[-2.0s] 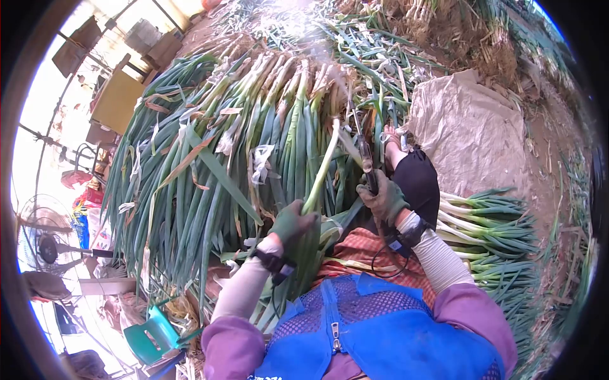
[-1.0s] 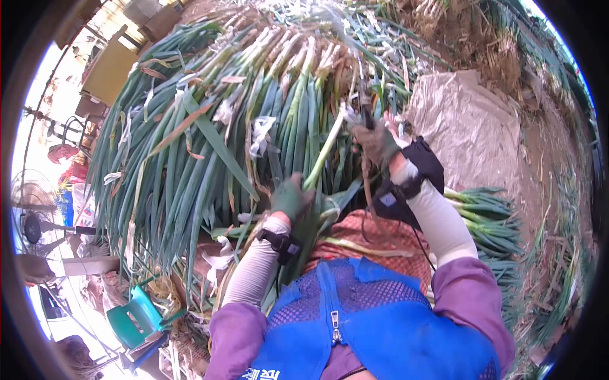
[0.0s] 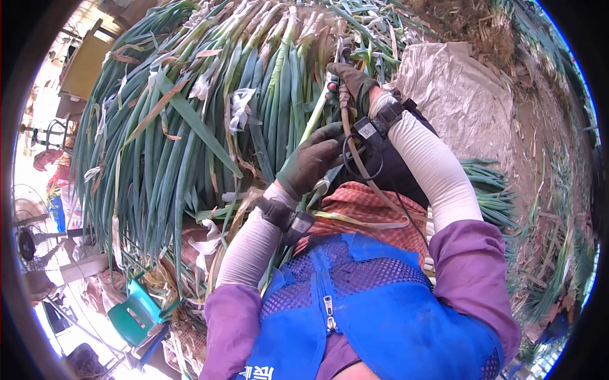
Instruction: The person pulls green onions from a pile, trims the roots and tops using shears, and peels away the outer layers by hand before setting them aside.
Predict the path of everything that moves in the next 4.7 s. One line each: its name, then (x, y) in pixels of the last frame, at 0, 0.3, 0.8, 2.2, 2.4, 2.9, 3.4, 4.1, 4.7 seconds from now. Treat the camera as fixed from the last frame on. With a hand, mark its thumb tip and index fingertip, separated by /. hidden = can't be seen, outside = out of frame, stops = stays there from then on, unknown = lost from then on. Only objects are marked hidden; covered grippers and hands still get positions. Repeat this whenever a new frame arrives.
metal trimming tool with hose: (341, 65) (331, 56) (327, 11) (366, 56) (356, 82) (351, 129) (342, 118) (144, 119) (267, 11)
left hand: (343, 145)/(350, 131) (369, 175)/(374, 169) (397, 196)/(398, 196) (259, 180)/(274, 180) (268, 172)/(272, 166) (307, 148)/(297, 148) (289, 96)/(273, 87) (287, 103)/(278, 82) (283, 111)/(255, 87)
right hand: (330, 64)/(331, 76) (327, 46)/(332, 66) outside/(314, 6) (352, 52)/(350, 59) (342, 82)/(343, 90) (335, 146)/(341, 152) (333, 131)/(336, 135) (179, 151)/(194, 145) (248, 46)/(259, 48)

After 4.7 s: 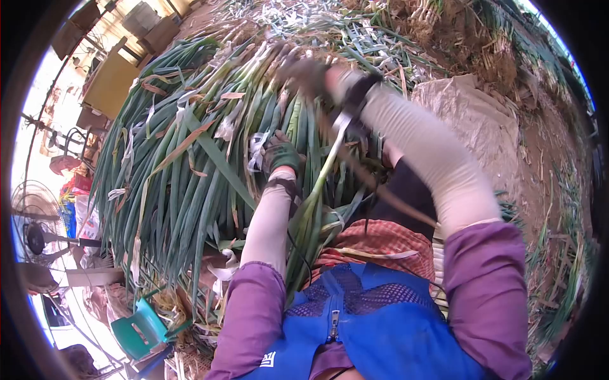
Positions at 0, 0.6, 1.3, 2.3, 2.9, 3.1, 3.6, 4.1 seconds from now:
metal trimming tool with hose: (288, 68) (399, 15) (274, 134) (309, 158) (340, 162) (342, 157) (341, 155) (343, 161)
thick green onion: (296, 108) (296, 108) (296, 108) (296, 108) (296, 108) (296, 108) (300, 87) hidden
left hand: (301, 155)/(275, 131) (342, 141)/(337, 125) (318, 143)/(333, 136) (325, 206)/(340, 197) (305, 137)/(291, 122) (310, 119)/(289, 99) (305, 111)/(292, 103) unknown
right hand: (272, 102)/(282, 102) (391, 43)/(392, 33) (406, 129)/(408, 115) (357, 191)/(365, 164) (335, 181)/(346, 178) (337, 178)/(350, 173) stops

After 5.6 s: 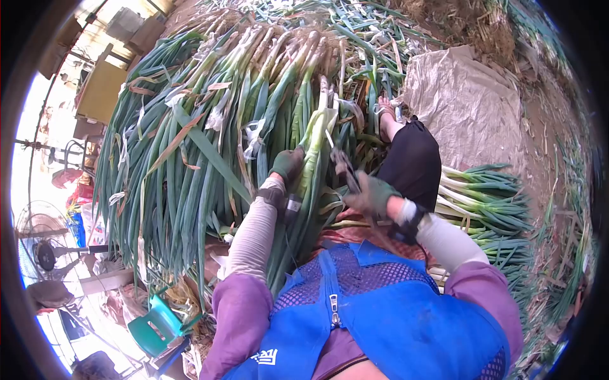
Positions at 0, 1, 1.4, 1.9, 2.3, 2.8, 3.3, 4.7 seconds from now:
metal trimming tool with hose: (345, 170) (339, 139) (342, 137) (338, 137) (339, 158) (336, 164) (332, 134) (338, 132)
thick green onion: (311, 157) (325, 151) stops
green onion: (278, 97) (278, 97) (281, 97) (301, 102) (303, 127) (305, 137) stops
left hand: (301, 146)/(298, 160) (297, 141)/(286, 140) (278, 131)/(268, 124) (293, 137)/(275, 125) (301, 151)/(293, 150) (315, 149)/(302, 148) (313, 147)/(301, 152) (307, 155)/(295, 155)
right hand: (348, 197)/(360, 184) (339, 156)/(350, 149) (335, 153)/(342, 151) (335, 157)/(343, 157) (335, 182)/(344, 179) (334, 190)/(348, 178) (329, 155)/(342, 147) (337, 152)/(351, 150)

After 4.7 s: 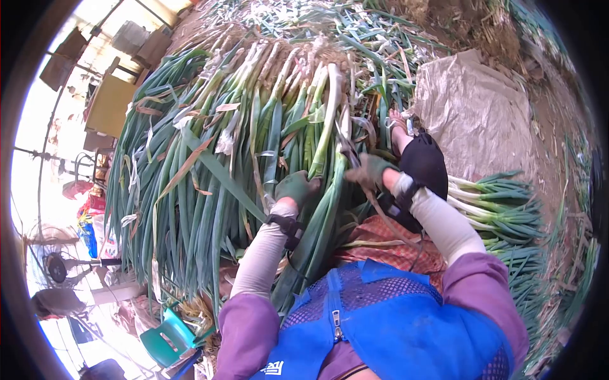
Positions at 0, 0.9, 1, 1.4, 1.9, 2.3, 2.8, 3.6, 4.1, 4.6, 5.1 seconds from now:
metal trimming tool with hose: (350, 154) (355, 172) (358, 176) (354, 179) (353, 139) (362, 133) (348, 169) (346, 169) (341, 200) (320, 124) (328, 165)
green onion: (267, 114) (267, 114) (267, 114) (267, 114) (267, 114) (267, 114) (267, 114) (287, 172) (295, 157) (306, 166) (303, 159)
left hand: (319, 178)/(307, 178) (296, 205)/(282, 202) (303, 191)/(289, 188) (317, 169)/(302, 164) (316, 178)/(310, 182) (311, 186)/(308, 193) (265, 166)/(251, 157) (288, 194)/(267, 183) (293, 168)/(289, 171) (293, 161)/(292, 169) (308, 164)/(293, 167)
right hand: (350, 175)/(364, 171) (350, 190)/(360, 187) (351, 194)/(360, 190) (347, 206)/(362, 200) (345, 166)/(350, 165) (352, 154)/(360, 158) (343, 187)/(351, 186) (342, 188)/(350, 187) (342, 232)/(353, 220) (320, 152)/(322, 148) (324, 185)/(338, 187)

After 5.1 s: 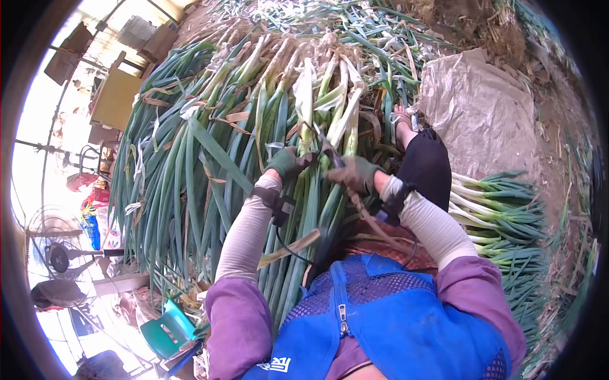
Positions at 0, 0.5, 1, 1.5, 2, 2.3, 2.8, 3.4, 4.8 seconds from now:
metal trimming tool with hose: (332, 156) (351, 124) (356, 147) (352, 149) (353, 152) (354, 156) (349, 156) (348, 194) (325, 137)
green onion: (307, 150) (318, 172) (314, 168) stops
green onion: hidden hidden (240, 114) (240, 126) (265, 138) (222, 124) (95, 285) (298, 152) (298, 159)
left hand: (313, 154)/(297, 157) (321, 191)/(312, 188) (249, 132)/(243, 132) (237, 133)/(234, 131) (276, 158)/(262, 146) (227, 145)/(219, 133) (79, 229)/(78, 218) (300, 160)/(297, 158) (303, 168)/(303, 167)
right hand: (328, 175)/(342, 178) (342, 141)/(355, 148) (350, 163)/(360, 165) (348, 168)/(356, 165) (347, 168)/(355, 165) (350, 173)/(355, 172) (344, 170)/(349, 168) (355, 224)/(360, 216) (322, 161)/(338, 157)

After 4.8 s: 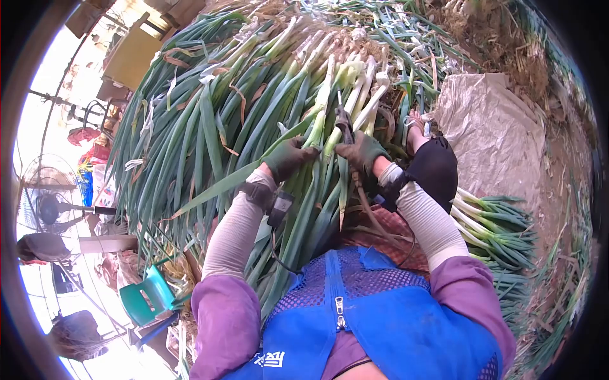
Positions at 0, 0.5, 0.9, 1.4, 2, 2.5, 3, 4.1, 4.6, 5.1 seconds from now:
metal trimming tool with hose: (344, 124) (339, 129) (341, 117) (350, 135) (364, 139) (364, 141) (370, 144) (348, 140) (344, 154) (352, 101)
green onion: (314, 141) (311, 157) (308, 161) (308, 168) (334, 159) stops
green onion: hidden hidden hidden (285, 87) (285, 87) (284, 89) (112, 15) (313, 118) (309, 130) (316, 135)
left hand: (318, 150)/(317, 149) (308, 165)/(313, 169) (303, 167)/(310, 172) (302, 174)/(315, 173) (290, 113)/(275, 102) (301, 120)/(294, 113) (118, 32)/(117, 26) (307, 147)/(309, 150) (297, 137)/(298, 144) (311, 159)/(306, 153)
right hand: (337, 147)/(352, 146) (336, 150)/(350, 149) (332, 137)/(347, 136) (347, 161)/(358, 151) (361, 161)/(371, 160) (358, 159)/(366, 160) (361, 157)/(369, 161) (341, 161)/(353, 161) (340, 177)/(353, 170) (348, 118)/(347, 124)

